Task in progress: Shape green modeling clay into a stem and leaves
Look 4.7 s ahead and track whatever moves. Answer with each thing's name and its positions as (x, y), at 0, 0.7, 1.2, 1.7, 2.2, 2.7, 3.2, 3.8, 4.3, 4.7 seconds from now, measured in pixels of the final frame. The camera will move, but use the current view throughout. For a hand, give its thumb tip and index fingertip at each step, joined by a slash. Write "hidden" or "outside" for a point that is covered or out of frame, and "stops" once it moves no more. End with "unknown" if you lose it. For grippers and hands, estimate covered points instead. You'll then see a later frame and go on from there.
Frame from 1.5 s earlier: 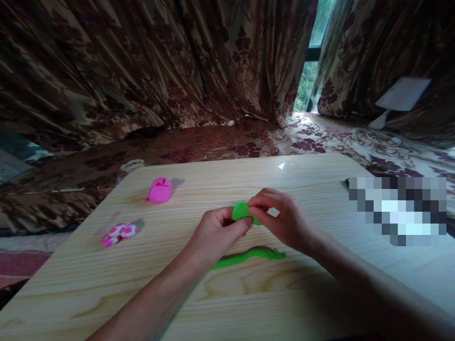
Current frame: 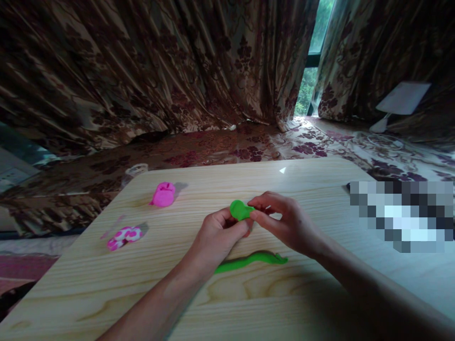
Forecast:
small piece of green clay: (242, 210) (243, 212) (245, 211) (245, 214) (245, 210) (243, 214) (250, 219) (253, 225) (252, 220) (249, 222)
left hand: (254, 222)/(252, 223) (249, 217)/(250, 224) (249, 216)/(250, 218) (246, 214)/(244, 209) (244, 211)/(244, 210) (248, 215)/(248, 214) (250, 215)/(253, 216) (251, 216)/(251, 215) (247, 211)/(247, 215) (246, 212)/(247, 213)

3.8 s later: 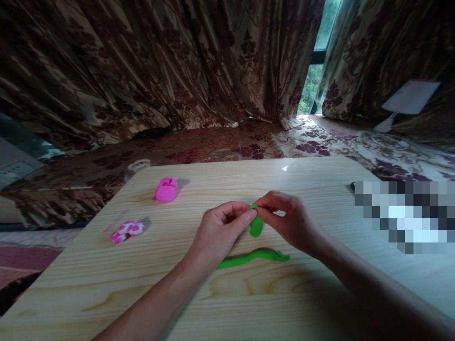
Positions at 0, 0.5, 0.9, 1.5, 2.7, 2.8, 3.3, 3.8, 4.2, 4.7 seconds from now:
small piece of green clay: (256, 222) (255, 217) (252, 219) (252, 212) (243, 213) (244, 213) (242, 213) (248, 211) (251, 210) (254, 218)
left hand: (254, 213)/(254, 212) (250, 208)/(250, 212) (249, 208)/(250, 210) (255, 216)/(257, 214) (252, 212)/(256, 211) (251, 211)/(254, 213) (255, 214)/(253, 210) (253, 214)/(254, 208) (254, 215)/(258, 213) (256, 213)/(263, 221)

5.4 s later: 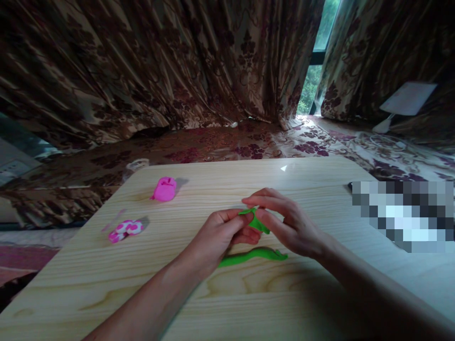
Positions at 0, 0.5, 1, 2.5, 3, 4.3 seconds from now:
small piece of green clay: (255, 219) (250, 213) (249, 209) (247, 217) (250, 218) (250, 213)
left hand: (255, 217)/(262, 219) (252, 216)/(258, 216) (251, 213)/(255, 213) (251, 211)/(255, 206) (250, 212)/(257, 212) (250, 213)/(256, 217)
right hand: (261, 212)/(245, 205) (259, 210)/(250, 209) (261, 206)/(254, 204) (261, 206)/(252, 198) (256, 212)/(250, 208) (257, 212)/(246, 208)

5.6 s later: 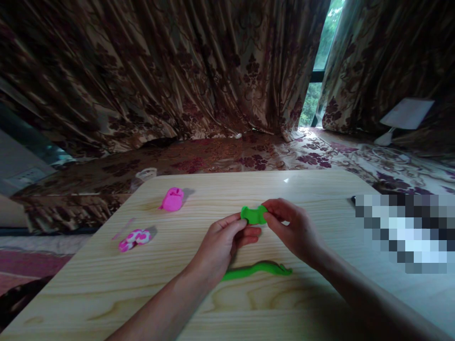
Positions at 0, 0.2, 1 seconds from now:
small piece of green clay: (254, 215) (254, 219) (248, 226)
right hand: (266, 217)/(262, 211) (262, 220)/(258, 215) (260, 226)/(248, 225)

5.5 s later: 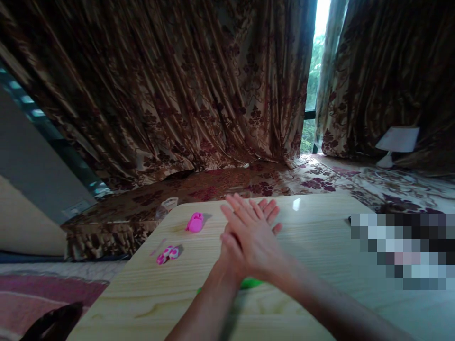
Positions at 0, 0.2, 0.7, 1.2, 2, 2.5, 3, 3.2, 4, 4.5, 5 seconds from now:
small piece of green clay: hidden hidden (255, 229) (257, 231) (253, 226) (250, 223) (260, 219) (258, 224) (256, 226) stops
left hand: (238, 206)/(254, 195) (233, 204)/(251, 194) (254, 225)/(258, 217) (247, 218)/(258, 215) (225, 204)/(245, 195) (247, 209)/(257, 207) (255, 221)/(255, 211) (257, 229)/(256, 219) (258, 234)/(258, 227) (255, 231)/(258, 225) (258, 234)/(264, 228)
right hand: (231, 243)/(225, 215) (234, 254)/(222, 226) (263, 214)/(255, 205) (258, 237)/(252, 229) (239, 235)/(230, 211) (260, 212)/(250, 204) (265, 223)/(258, 217) (263, 229)/(260, 223) (263, 227)/(263, 231) (263, 228)/(261, 233) (263, 229)/(260, 226)

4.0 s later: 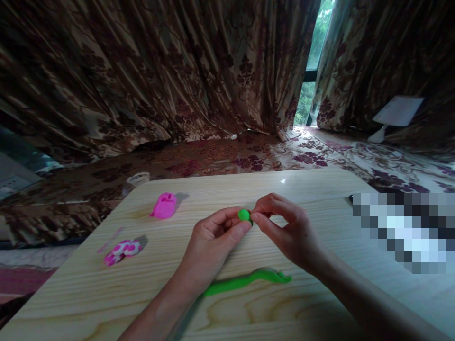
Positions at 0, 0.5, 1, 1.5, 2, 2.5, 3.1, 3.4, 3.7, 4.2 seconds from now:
left hand: (248, 226)/(248, 214) (244, 221)/(247, 211) (247, 225)/(256, 215) (251, 226)/(260, 212) (249, 225)/(256, 212) (253, 227)/(253, 214) (247, 222)/(248, 218) (250, 223)/(249, 220) (249, 225)/(247, 221) (245, 221)/(239, 209)
right hand: (256, 216)/(255, 223) (256, 218)/(253, 225) (255, 219)/(251, 214) (254, 220)/(250, 217) (254, 220)/(247, 217) (255, 219)/(248, 214) (256, 219)/(249, 215) (255, 220)/(252, 223) stops

